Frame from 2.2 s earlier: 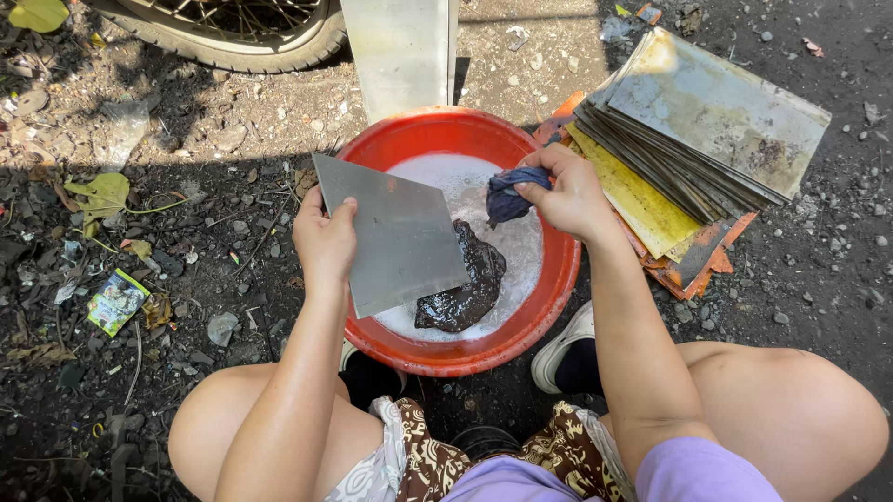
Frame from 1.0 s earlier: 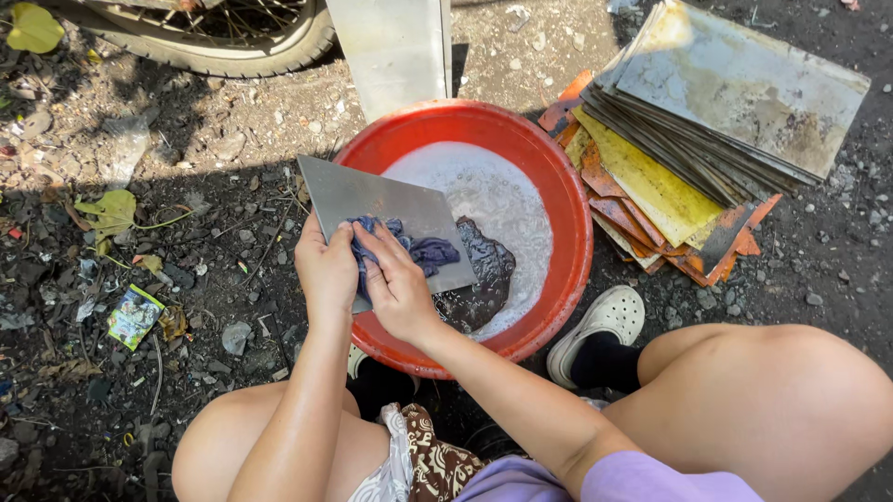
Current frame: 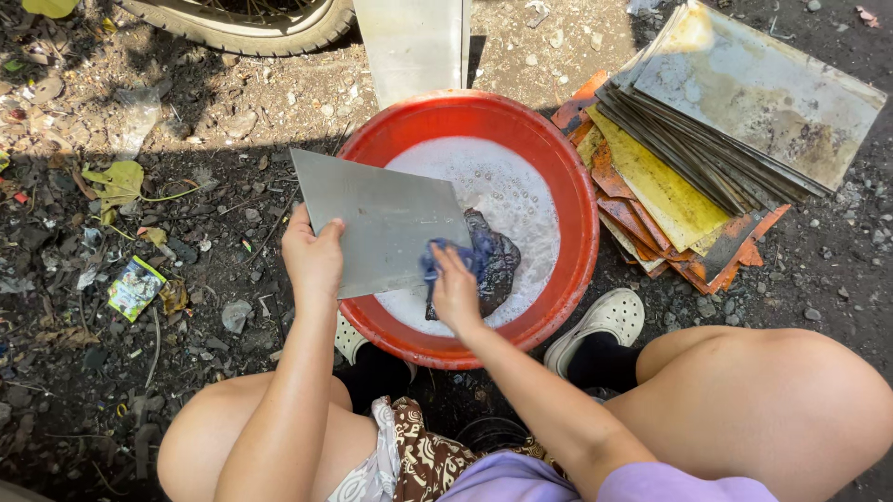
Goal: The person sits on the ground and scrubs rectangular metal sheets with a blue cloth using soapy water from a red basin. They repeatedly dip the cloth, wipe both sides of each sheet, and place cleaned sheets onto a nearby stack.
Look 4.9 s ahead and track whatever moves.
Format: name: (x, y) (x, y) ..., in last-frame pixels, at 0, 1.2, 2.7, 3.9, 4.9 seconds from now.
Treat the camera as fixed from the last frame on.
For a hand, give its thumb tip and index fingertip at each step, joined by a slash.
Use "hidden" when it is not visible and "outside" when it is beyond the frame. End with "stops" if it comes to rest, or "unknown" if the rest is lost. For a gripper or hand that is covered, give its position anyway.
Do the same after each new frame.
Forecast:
gray rectangular metal sheet: (380, 223) (384, 242) (386, 225) (424, 228) (427, 258)
blue cloth: (455, 259) (478, 259) (471, 242) (406, 159) (412, 186)
left hand: (338, 217)/(332, 195) (339, 246)/(321, 225) (354, 229)/(319, 183) (376, 255)/(377, 184) (417, 232)/(410, 216)
right hand: (442, 271)/(432, 241) (465, 276)/(456, 249) (459, 261)/(456, 237) (397, 201)/(374, 162) (393, 159)/(404, 140)

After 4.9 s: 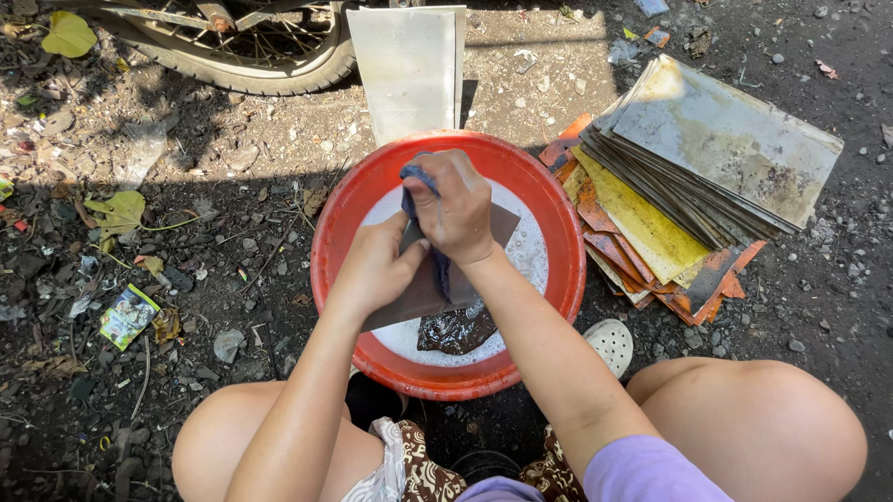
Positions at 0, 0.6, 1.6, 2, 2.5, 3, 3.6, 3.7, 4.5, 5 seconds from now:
gray rectangular metal sheet: (433, 272) (431, 259) (412, 228) (465, 250) (466, 242) (468, 265) (447, 265) (447, 258) (423, 234) (486, 260)
blue cloth: (421, 202) (431, 184) (533, 210) (490, 180) (554, 214) (534, 202) (473, 234) (487, 237) (546, 211) (480, 174)
left hand: (423, 247)/(416, 233) (419, 229)/(421, 200) (329, 231)/(288, 205) (445, 216)/(438, 187) (429, 210)/(429, 191) (417, 246)/(411, 224) (417, 251)/(397, 238) (412, 250)/(397, 234) (346, 215)/(322, 210) (463, 215)/(448, 185)
right hand: (405, 178)/(414, 162) (429, 130)/(427, 138) (522, 175)/(530, 158) (468, 196)/(477, 160) (535, 211)/(535, 184) (511, 209)/(515, 178) (477, 201)/(480, 201) (494, 208)/(495, 211) (555, 178)/(552, 181) (460, 193)/(475, 162)

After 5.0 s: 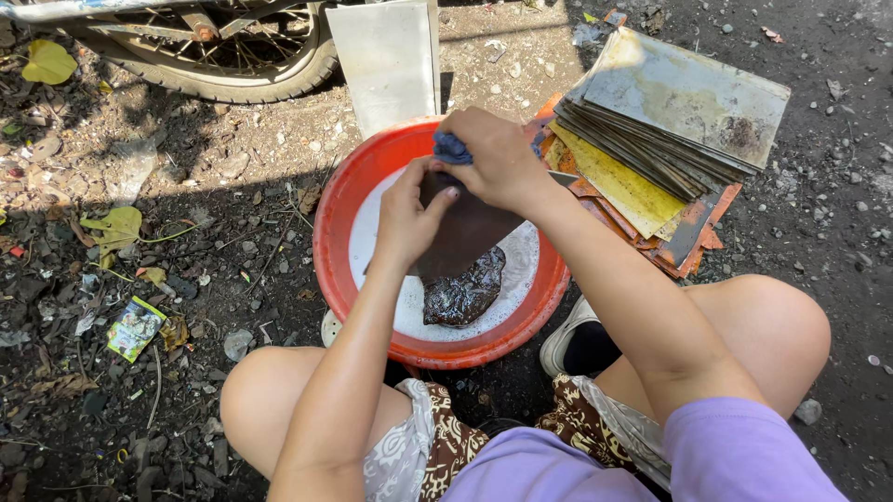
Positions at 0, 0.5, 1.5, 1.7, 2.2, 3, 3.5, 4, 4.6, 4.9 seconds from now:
gray rectangular metal sheet: (467, 227) (449, 220) (419, 187) (417, 200) (407, 197) (390, 215) (393, 228) (401, 233) (396, 192) (426, 165)
blue cloth: (452, 146) (531, 162) (489, 202) (490, 222) (486, 217) (434, 243) (445, 222) (427, 220) (468, 248) (470, 254)
left hand: (443, 191)/(427, 166) (426, 187)/(419, 176) (359, 202)/(359, 193) (370, 216)/(364, 208) (359, 186)/(354, 183) (350, 213)/(343, 194) (361, 253)/(342, 213) (363, 256)/(343, 219) (339, 210)/(327, 183) (376, 183)/(393, 163)
right hand: (436, 165)/(446, 136) (509, 172)/(519, 145) (491, 225)/(485, 218) (498, 258)/(497, 229) (493, 217)/(489, 203) (436, 245)/(454, 229) (432, 222)/(448, 213) (423, 230)/(439, 217) (463, 246)/(479, 230) (443, 187)/(456, 152)

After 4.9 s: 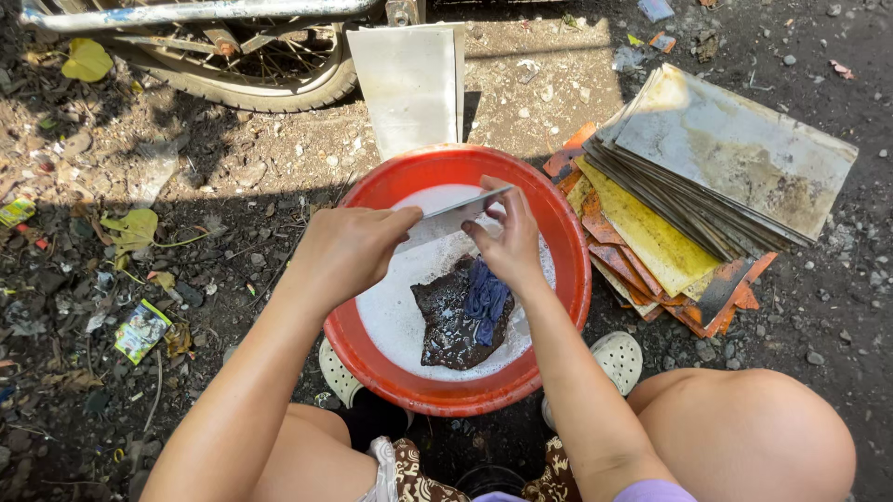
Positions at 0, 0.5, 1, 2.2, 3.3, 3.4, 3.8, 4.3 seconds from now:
gray rectangular metal sheet: (449, 220) (410, 132) (426, 83) (420, 69) stops
stained rectangular metal sheet: (737, 151) (737, 151) (737, 151) (712, 134) (740, 129) (741, 127) (744, 118) (563, 113)
left hand: (394, 236)/(413, 216) (363, 196)/(375, 180) (371, 230)/(386, 217) (578, 144)/(566, 129) (591, 132)/(587, 135) (594, 131)/(588, 137) (602, 129)/(596, 129) (421, 132)/(415, 133)
right hand: (471, 228)/(489, 193) (472, 109)/(471, 94) (469, 62)/(479, 36) (757, 202)/(767, 191) (660, 162)/(657, 158) (663, 158)/(660, 153) (661, 153)/(662, 156) (561, 160)/(560, 134)

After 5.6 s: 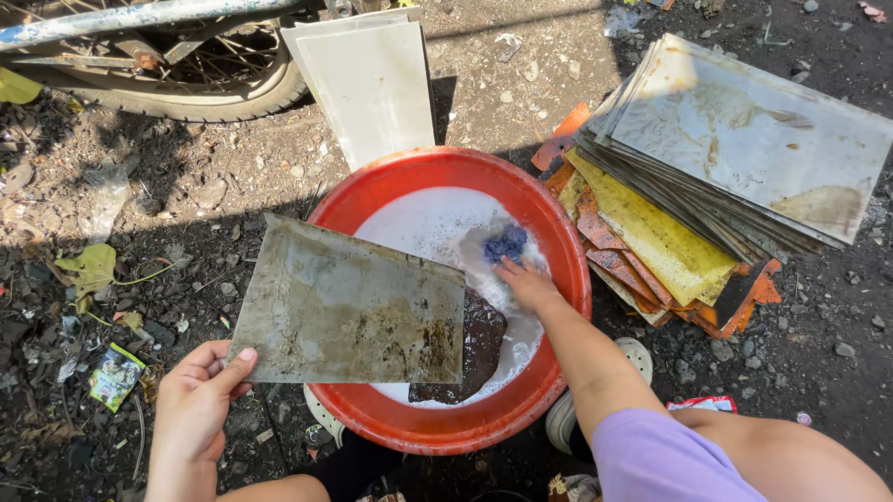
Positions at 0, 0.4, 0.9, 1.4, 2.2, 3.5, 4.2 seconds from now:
blue cloth: (505, 245) (511, 292) (512, 303) (326, 419) (374, 362) (377, 301) (418, 272)
stained rectangular metal sheet: (356, 307) (369, 301) (375, 319) (372, 331) (387, 321) (382, 329) (379, 322)
left hand: (248, 354)/(250, 351) (286, 361)/(273, 322) (321, 335)/(312, 305) (323, 344)/(311, 320) (331, 349)/(318, 330) (335, 355)/(320, 338) (331, 352)/(315, 331)
right hand: (517, 282)/(498, 266) (520, 312)/(533, 285) (518, 285)/(515, 276) (351, 349)/(339, 318) (371, 359)/(377, 328) (380, 295)/(392, 265) (417, 280)/(427, 254)

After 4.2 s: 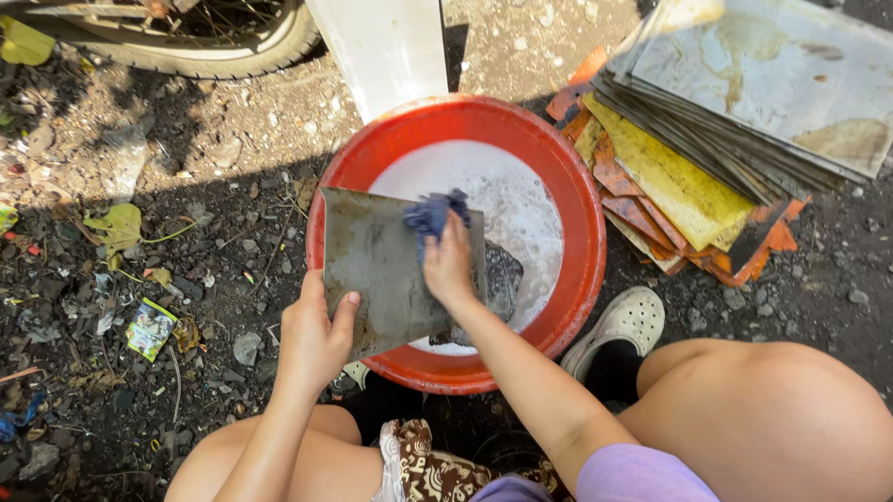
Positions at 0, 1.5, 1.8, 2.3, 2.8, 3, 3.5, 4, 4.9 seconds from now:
blue cloth: (435, 218) (451, 238) (419, 258) (483, 270) (468, 270) (438, 264) (470, 225) (450, 209) (503, 145)
stained rectangular metal sheet: (398, 268) (378, 275) (380, 281) (387, 281) (387, 279) (382, 280) (383, 278) (384, 277) (458, 237)
left hand: (352, 295)/(337, 276) (321, 272)/(309, 242) (329, 279)/(322, 253) (324, 274)/(308, 261) (325, 278)/(294, 251) (336, 287)/(291, 236) (356, 303)/(298, 230) (358, 302)/(302, 234) (392, 265)/(318, 236)
right hand: (432, 234)/(443, 208) (433, 253)/(441, 229) (413, 277)/(417, 254) (474, 287)/(478, 271) (460, 268)/(473, 248) (425, 286)/(427, 266) (468, 220)/(475, 207) (450, 198)/(457, 184) (493, 157)/(515, 113)

